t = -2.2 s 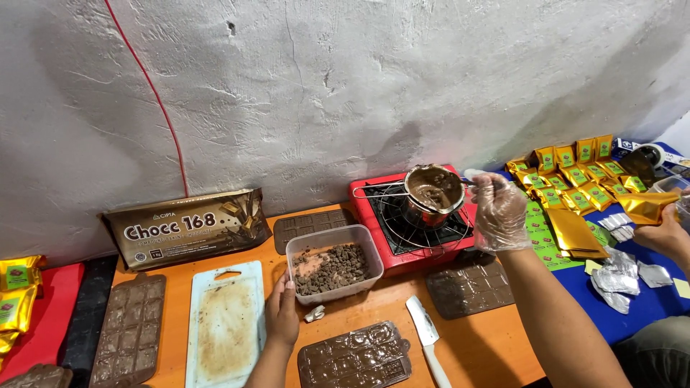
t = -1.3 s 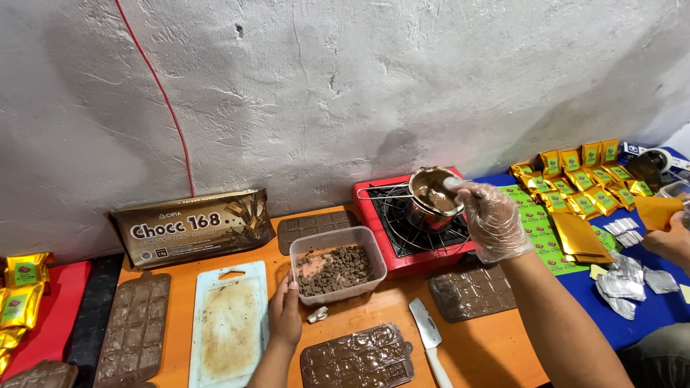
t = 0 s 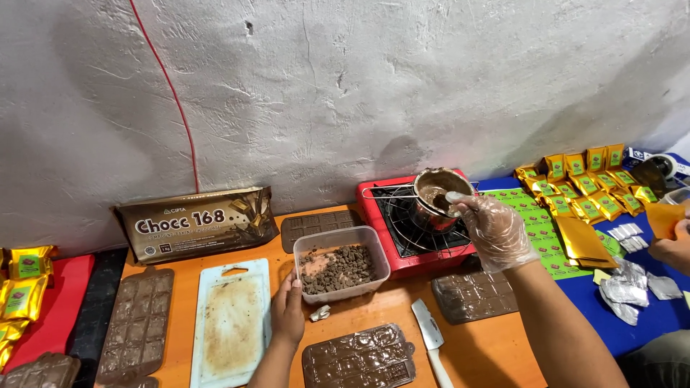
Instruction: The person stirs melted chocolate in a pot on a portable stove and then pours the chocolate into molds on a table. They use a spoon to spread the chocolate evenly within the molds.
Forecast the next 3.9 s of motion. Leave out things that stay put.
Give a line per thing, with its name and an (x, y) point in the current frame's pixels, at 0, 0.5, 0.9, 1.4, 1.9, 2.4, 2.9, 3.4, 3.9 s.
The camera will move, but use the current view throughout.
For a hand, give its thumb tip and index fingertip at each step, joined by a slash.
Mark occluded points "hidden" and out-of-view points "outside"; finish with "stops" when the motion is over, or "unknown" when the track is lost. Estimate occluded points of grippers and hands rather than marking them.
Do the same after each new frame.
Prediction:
right hand: (460, 206)/(454, 197) (459, 214)/(456, 204) (468, 204)/(465, 201) (455, 180)/(453, 189) (456, 201)/(459, 198) (455, 211)/(453, 207) (466, 209)/(464, 207) (462, 207)/(458, 206) (454, 200)/(452, 201)

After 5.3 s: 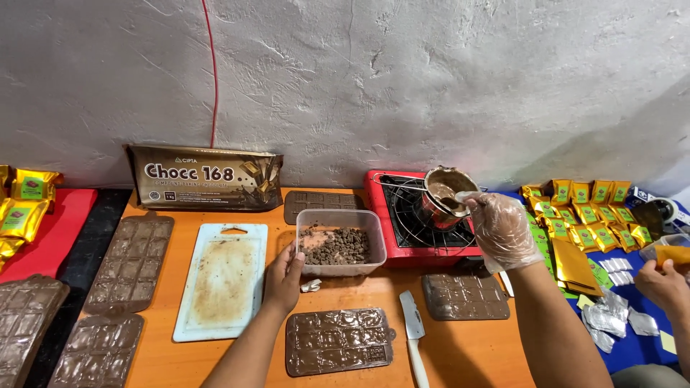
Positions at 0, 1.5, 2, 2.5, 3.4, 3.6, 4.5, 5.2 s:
right hand: (461, 196)/(459, 197) (464, 195)/(462, 199) (486, 197)/(480, 191) (472, 235)/(474, 219) (472, 242)/(471, 224) (473, 241)/(473, 224) (469, 240)/(472, 223) (467, 245)/(470, 230)

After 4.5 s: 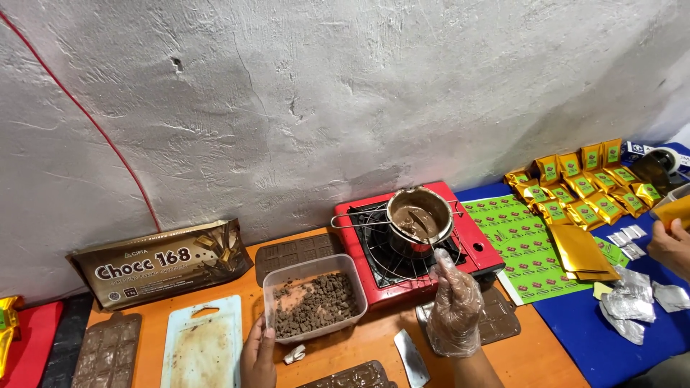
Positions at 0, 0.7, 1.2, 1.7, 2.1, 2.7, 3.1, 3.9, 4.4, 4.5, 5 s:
metal spoon: (429, 237) (431, 241) (426, 235) (426, 230) (426, 226) (415, 225) (419, 229) (420, 231) (414, 231) (411, 224) (416, 221)
right hand: (445, 276)/(444, 258) (446, 280)/(446, 261) (453, 245)/(448, 242) (444, 235)/(434, 228) (445, 229)/(433, 220) (442, 230)/(433, 224) (441, 234)/(436, 228) (437, 233)/(427, 230) (431, 240)/(424, 232) (428, 235)/(424, 230) (433, 227)/(424, 220)

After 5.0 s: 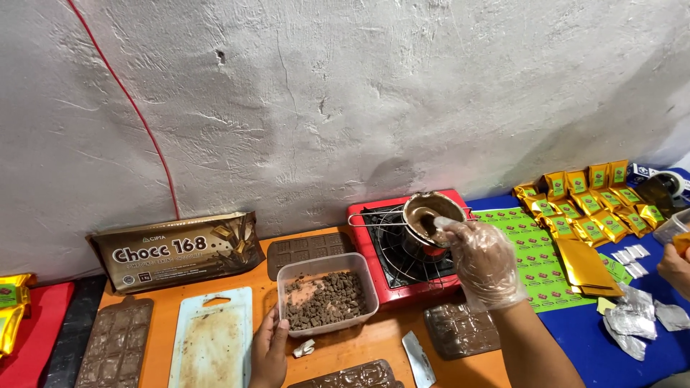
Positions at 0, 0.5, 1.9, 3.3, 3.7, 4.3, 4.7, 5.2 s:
right hand: (451, 230)/(443, 223) (457, 235)/(450, 225) (462, 223)/(461, 223) (460, 208)/(459, 206) (461, 212)/(461, 210) (449, 209)/(446, 210) (456, 217)/(451, 218) (456, 222)/(453, 221)

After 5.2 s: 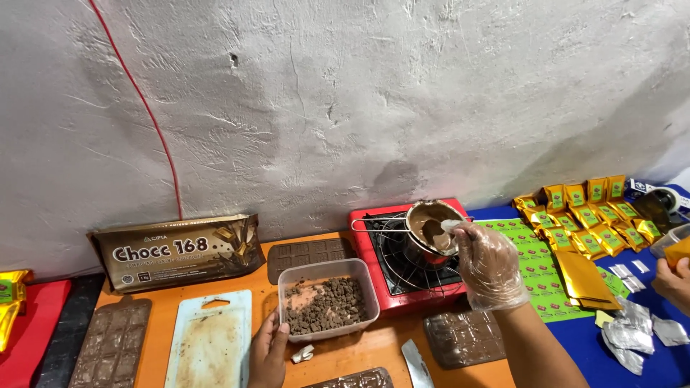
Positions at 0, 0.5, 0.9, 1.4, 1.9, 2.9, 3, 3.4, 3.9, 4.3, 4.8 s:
right hand: (459, 231)/(456, 230) (461, 231)/(454, 232) (461, 223)/(459, 220) (476, 235)/(473, 237) (459, 226)/(456, 225) (454, 234)/(454, 235) (462, 236)/(460, 240) (463, 234)/(457, 230) (481, 237)/(471, 242) (458, 236)/(451, 239) (452, 237)/(452, 239)

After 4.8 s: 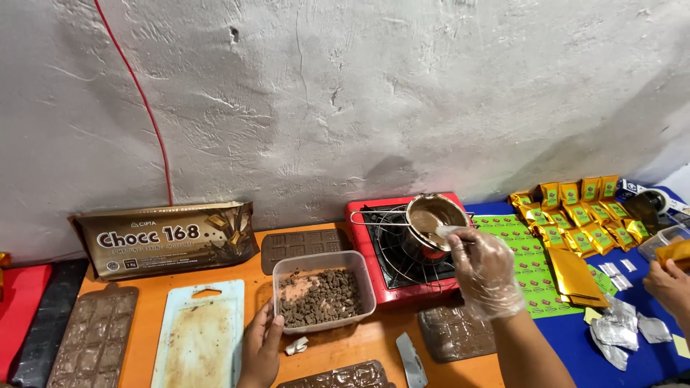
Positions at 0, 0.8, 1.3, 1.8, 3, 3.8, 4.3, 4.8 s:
metal spoon: (440, 233) (449, 234) (445, 235) (442, 236) (445, 228) (446, 232) (458, 245) (464, 235)
right hand: (454, 233)/(453, 234) (467, 232)/(463, 234) (466, 231)/(454, 232) (469, 231)/(454, 232) (460, 230)/(461, 231) (462, 238)/(457, 236) (482, 245)/(472, 242) (508, 248)/(497, 244)

